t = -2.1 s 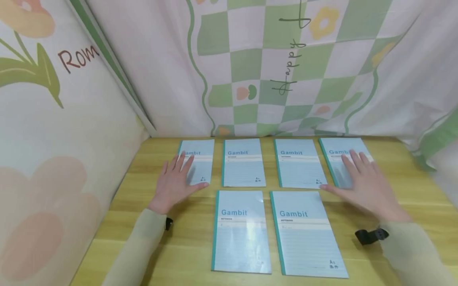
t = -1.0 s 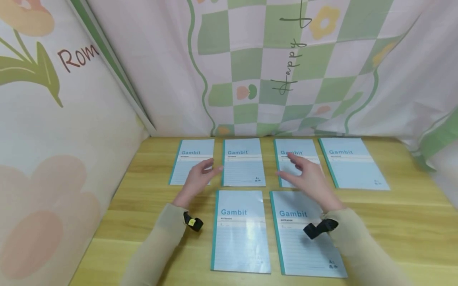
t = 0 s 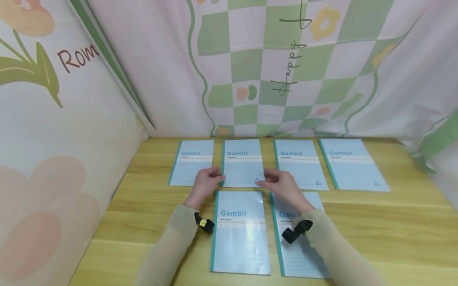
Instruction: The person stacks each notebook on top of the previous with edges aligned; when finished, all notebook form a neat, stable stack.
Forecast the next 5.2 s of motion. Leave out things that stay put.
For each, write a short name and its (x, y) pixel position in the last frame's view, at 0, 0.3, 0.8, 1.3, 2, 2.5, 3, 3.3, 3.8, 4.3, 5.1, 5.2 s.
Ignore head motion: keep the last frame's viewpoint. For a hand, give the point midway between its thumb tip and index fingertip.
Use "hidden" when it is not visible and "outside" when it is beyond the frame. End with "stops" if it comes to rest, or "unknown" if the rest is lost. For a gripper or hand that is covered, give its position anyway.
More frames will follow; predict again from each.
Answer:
light blue Gambit notebook: (243, 163) (243, 163) (243, 162) (243, 159) (240, 158) (234, 161) (226, 163) (221, 165) (214, 167) (205, 167) (197, 163) (196, 163)
left hand: (232, 171) (232, 170) (235, 172) (234, 170) (229, 171) (223, 175) (215, 176) (210, 177) (202, 180) (193, 182) (185, 175) (184, 175)
right hand: (270, 176) (270, 175) (271, 175) (275, 170) (272, 171) (265, 174) (257, 177) (252, 179) (245, 182) (236, 180) (225, 175) (224, 174)

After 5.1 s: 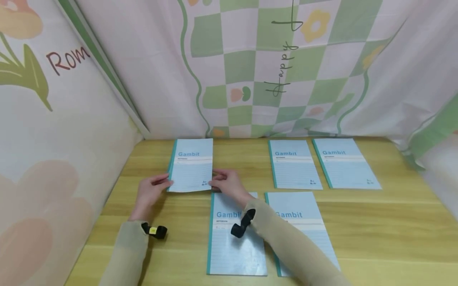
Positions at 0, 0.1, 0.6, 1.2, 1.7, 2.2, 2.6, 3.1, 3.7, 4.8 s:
left hand: (180, 177) (179, 177) (176, 175) (177, 176) (176, 175) (176, 175) (176, 166) (192, 161) (203, 164) (236, 167)
right hand: (220, 176) (219, 175) (215, 173) (214, 175) (214, 177) (214, 176) (218, 165) (233, 155) (262, 155) (313, 161)

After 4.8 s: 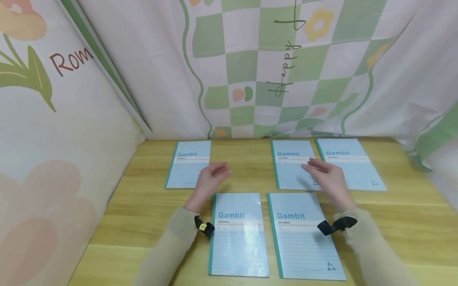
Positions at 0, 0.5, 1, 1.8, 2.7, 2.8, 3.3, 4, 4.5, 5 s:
light blue Gambit notebook: (297, 164) (297, 164) (297, 164) (298, 164) (296, 164) (297, 164) (298, 164) (296, 168) (292, 168) (281, 168)
left hand: (238, 167) (256, 168) (279, 172) (292, 175) (298, 177) (298, 177) (300, 177) (286, 176) (281, 180) (269, 181)
right hand: (317, 161) (327, 165) (330, 170) (330, 175) (330, 174) (331, 174) (333, 175) (328, 180) (325, 180) (313, 182)

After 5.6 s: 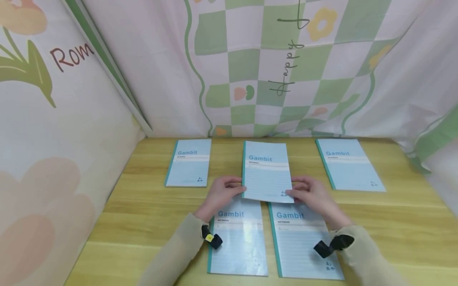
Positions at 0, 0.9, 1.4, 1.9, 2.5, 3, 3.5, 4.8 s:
light blue Gambit notebook: (267, 171) (242, 170) (231, 173) (220, 169) (204, 164) (198, 163) (190, 158) (190, 162)
left hand: (254, 184) (228, 183) (217, 189) (206, 186) (191, 181) (185, 177) (177, 173) (176, 174)
right hand: (298, 184) (274, 185) (262, 188) (251, 184) (234, 177) (227, 175) (217, 172) (214, 176)

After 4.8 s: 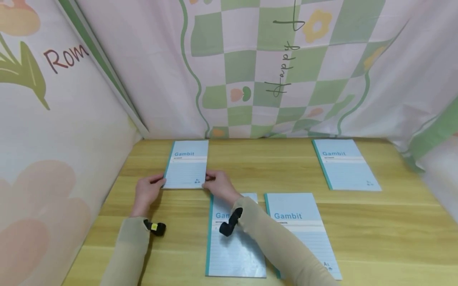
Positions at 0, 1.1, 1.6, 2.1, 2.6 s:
left hand: (174, 176) (174, 166) (191, 163) (212, 171) (227, 177)
right hand: (212, 178) (218, 169) (235, 159) (260, 160) (283, 166)

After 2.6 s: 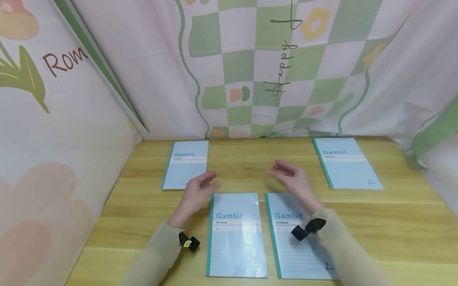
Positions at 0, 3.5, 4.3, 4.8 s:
light blue Gambit notebook: (347, 163) (344, 163) (338, 166) (334, 166)
left hand: (227, 177) (336, 177) (334, 178) (331, 177)
right hand: (283, 166) (379, 170) (373, 174) (371, 175)

